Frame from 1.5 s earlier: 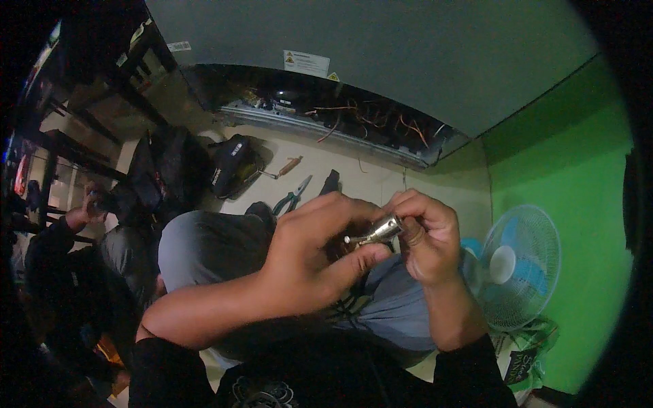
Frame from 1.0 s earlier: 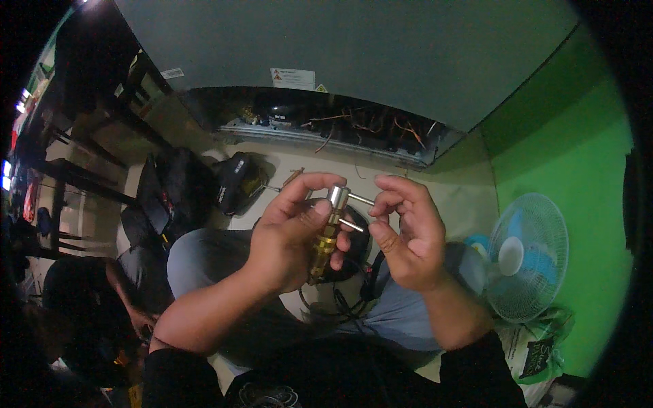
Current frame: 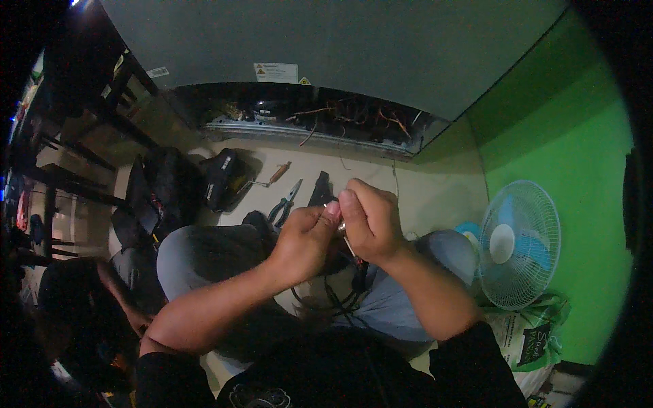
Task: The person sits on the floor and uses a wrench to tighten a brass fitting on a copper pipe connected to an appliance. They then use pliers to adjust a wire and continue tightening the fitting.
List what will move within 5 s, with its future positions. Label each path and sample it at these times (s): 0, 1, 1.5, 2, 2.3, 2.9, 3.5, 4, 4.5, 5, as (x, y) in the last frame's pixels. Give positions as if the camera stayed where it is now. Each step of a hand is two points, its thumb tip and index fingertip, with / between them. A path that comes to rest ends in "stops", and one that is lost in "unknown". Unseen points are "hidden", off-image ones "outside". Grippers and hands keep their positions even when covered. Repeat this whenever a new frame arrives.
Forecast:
brass coupler fitting with silver T-handle head: (337, 222) (331, 201) (337, 204) (337, 204) (335, 206) (320, 185) (270, 165) (289, 169) (301, 197) (312, 203)
thin bent metal rod: hidden (342, 171) (359, 181) (349, 172) (356, 182) (308, 154) (284, 118) (301, 128) (331, 203) (283, 188)
left hand: (337, 207)/(339, 236) (333, 219)/(327, 205) (341, 223)/(335, 200) (332, 209)/(336, 218) (332, 213)/(335, 221) (326, 195)/(321, 207) (261, 164)/(275, 160) (290, 191)/(289, 174) (299, 219)/(297, 196) (304, 224)/(307, 199)
right hand: (338, 197)/(347, 205) (343, 202)/(338, 178) (345, 197)/(342, 182) (347, 205)/(336, 184) (342, 212)/(334, 192) (357, 188)/(348, 159) (293, 216)/(291, 213) (335, 191)/(329, 169) (331, 207)/(326, 170) (327, 203)/(329, 179)

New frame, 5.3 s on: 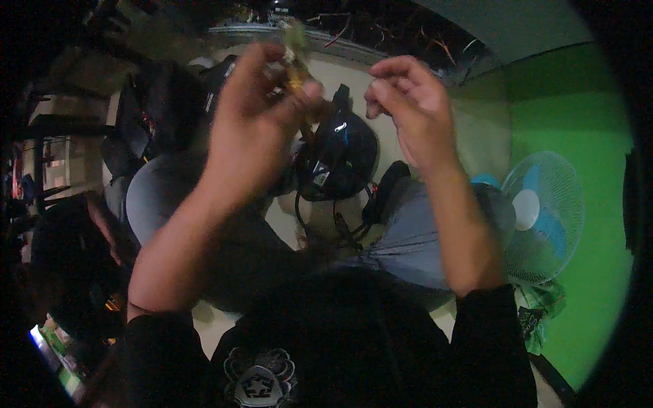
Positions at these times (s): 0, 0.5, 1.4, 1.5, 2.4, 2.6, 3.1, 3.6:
brass coupler fitting with silver T-handle head: (296, 73) (242, 65) (273, 57) (287, 63) (303, 77) (302, 76) (300, 81) (300, 81)
black hose with red end: (326, 240) (336, 240) (336, 262) (347, 254) (345, 251) (340, 251) (329, 246) (319, 249)
thin bent metal rod: (261, 67) (187, 49) (209, 45) (219, 48) (242, 62) stops
left hand: (318, 88)/(298, 62) (225, 37)/(240, 37) (274, 48)/(277, 40) (288, 57)/(287, 47) (315, 80)/(312, 67) (316, 83)/(311, 68) (309, 84)/(307, 69) (311, 85)/(306, 67)
right hand: (372, 88)/(372, 79) (367, 167)/(364, 161) (349, 123)/(345, 110) (348, 127)/(344, 114) (358, 117)/(362, 107) (359, 116)/(359, 105) (356, 114)/(350, 104) (352, 112)/(346, 108)

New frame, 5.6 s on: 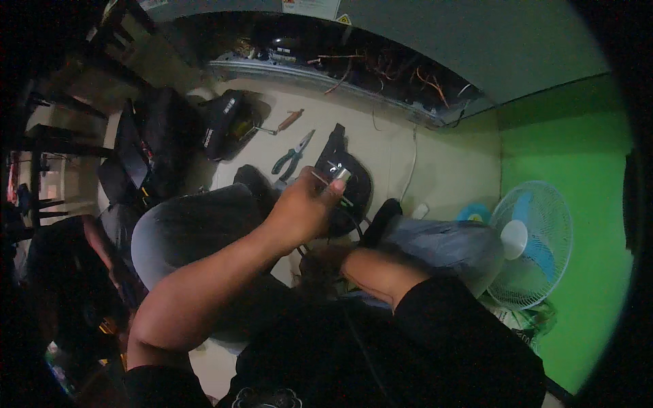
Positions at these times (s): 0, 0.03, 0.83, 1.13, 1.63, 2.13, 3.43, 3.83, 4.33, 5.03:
brass coupler fitting with silver T-handle head: (337, 182) (337, 180) (340, 187) (334, 178) (350, 181) (333, 166) (327, 148) (334, 164) (329, 168) (346, 162)
black hose with red end: (352, 224) (352, 224) (335, 265) (333, 264) (331, 268) (332, 267) (346, 250) (351, 232) (322, 250) (339, 256)
thin bent metal rod: (333, 165) (333, 164) (334, 159) (334, 158) hidden hidden (346, 141) (345, 153) (345, 167) (367, 162)
left hand: (339, 183)/(326, 191) (340, 183)/(327, 185) (342, 196)/(334, 184) (341, 186)/(332, 179) (350, 190)/(341, 177) (336, 178)/(326, 164) (335, 151)/(324, 166) (334, 181)/(337, 178) (335, 169)/(324, 179) (344, 175)/(338, 176)
right hand: (309, 241)/(314, 240) (309, 239)/(314, 238) (353, 154)/(338, 151) (343, 163)/(338, 159) (351, 159)/(347, 164) (344, 152)/(349, 170) (319, 277)/(318, 275) (309, 269)/(309, 268) (312, 278)/(315, 277) (320, 234)/(324, 232)

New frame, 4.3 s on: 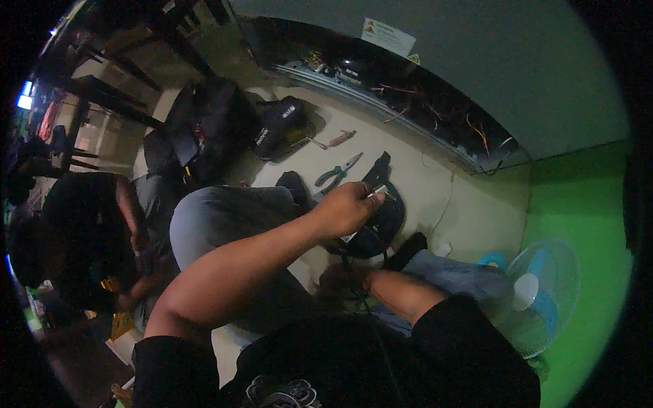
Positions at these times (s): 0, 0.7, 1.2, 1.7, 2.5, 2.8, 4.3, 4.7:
brass coupler fitting with silver T-handle head: (375, 194) (392, 192) (405, 212) (409, 222) (411, 205) (408, 216) (415, 206) (414, 204)
black hose with red end: (352, 267) (368, 276) (374, 306) (382, 306) (394, 299) (396, 302) (386, 293) (386, 295)
thin bent metal rod: (390, 196) (411, 195) hidden hidden hidden hidden hidden hidden
small dark metal tool: hidden hidden hidden (431, 216) (441, 205) (440, 213) hidden hidden
left hand: (382, 196)/(368, 203) (389, 203)/(382, 203) (408, 208)/(388, 220) (415, 204)/(396, 230) (413, 191)/(395, 220) (412, 202)/(395, 230) (408, 212)/(415, 211) (412, 210)/(415, 212)
right hand: (329, 294)/(331, 293) (347, 253)/(352, 253) (413, 208)/(415, 217) (418, 199)/(424, 189) (417, 210)/(419, 201) (426, 209)/(427, 198) (433, 217)/(429, 198) (429, 215)/(424, 196)

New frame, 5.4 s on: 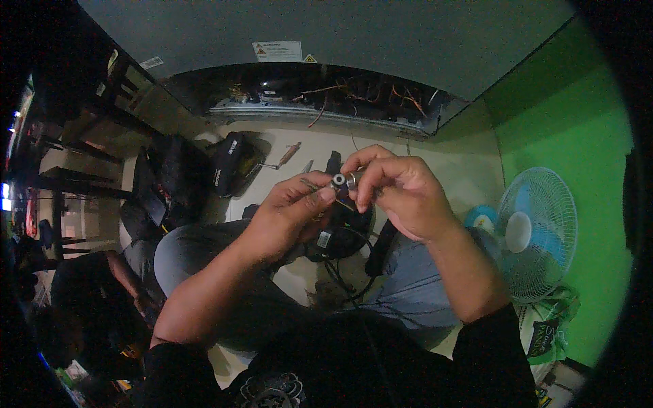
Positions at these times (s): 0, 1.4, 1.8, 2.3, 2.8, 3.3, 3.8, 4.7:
brass coupler fitting with silver T-handle head: (336, 187) (262, 227) (264, 237) (319, 190) (418, 125) stops
black hose with red end: (345, 284) (306, 230) (313, 254) (343, 282) (358, 269) (367, 248) (369, 237) (379, 233)
left hand: (331, 198)/(342, 196) (280, 239)/(268, 230) (298, 247)/(266, 241) (323, 206)/(319, 193) (419, 116)/(420, 122) (420, 111)/(423, 117) (422, 111)/(423, 125) (423, 107)/(423, 122)
right hand: (372, 193)/(366, 193) (303, 204)/(300, 197) (309, 193)/(309, 188) (389, 161)/(385, 158) (464, 106)/(457, 107) (466, 112)/(461, 110) (460, 111)/(456, 108) (454, 111)/(452, 108)

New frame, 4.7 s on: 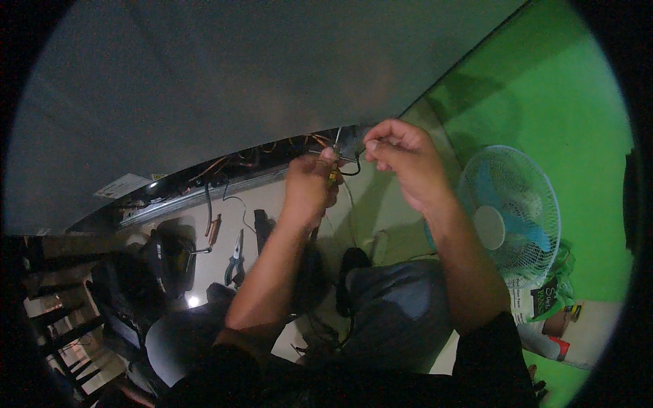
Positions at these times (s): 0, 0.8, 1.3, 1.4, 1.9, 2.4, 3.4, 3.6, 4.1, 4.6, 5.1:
brass coupler fitting with silver T-handle head: (335, 167) (331, 182) (304, 185) (303, 179) (326, 153) (333, 209) (282, 396) (279, 397) (295, 389) (308, 376) (308, 406)
black hose with red end: (324, 326) (321, 334) (308, 342) (309, 338) (326, 261) (329, 297) outside outside (324, 406) (330, 395) hidden
small dark metal tool: hidden hidden hidden hidden hidden hidden (318, 406) outside (326, 401) (325, 391) (322, 388)
left hand: (329, 146)/(336, 163) (326, 165)/(336, 184) (325, 183)/(315, 188) (327, 171)/(318, 177) (343, 143)/(344, 149) (339, 189)/(343, 194) outside/(303, 394) outside/(303, 395) (323, 403)/(313, 387) (327, 390)/(320, 378) outside
right hand: (371, 146)/(367, 141) (368, 145)/(362, 139) (348, 143)/(349, 143) (352, 141)/(353, 141) (367, 152)/(364, 152) (354, 150)/(353, 144) (308, 406)/outside outside (319, 402)/(310, 402) (333, 385)/(324, 387) outside/(307, 391)

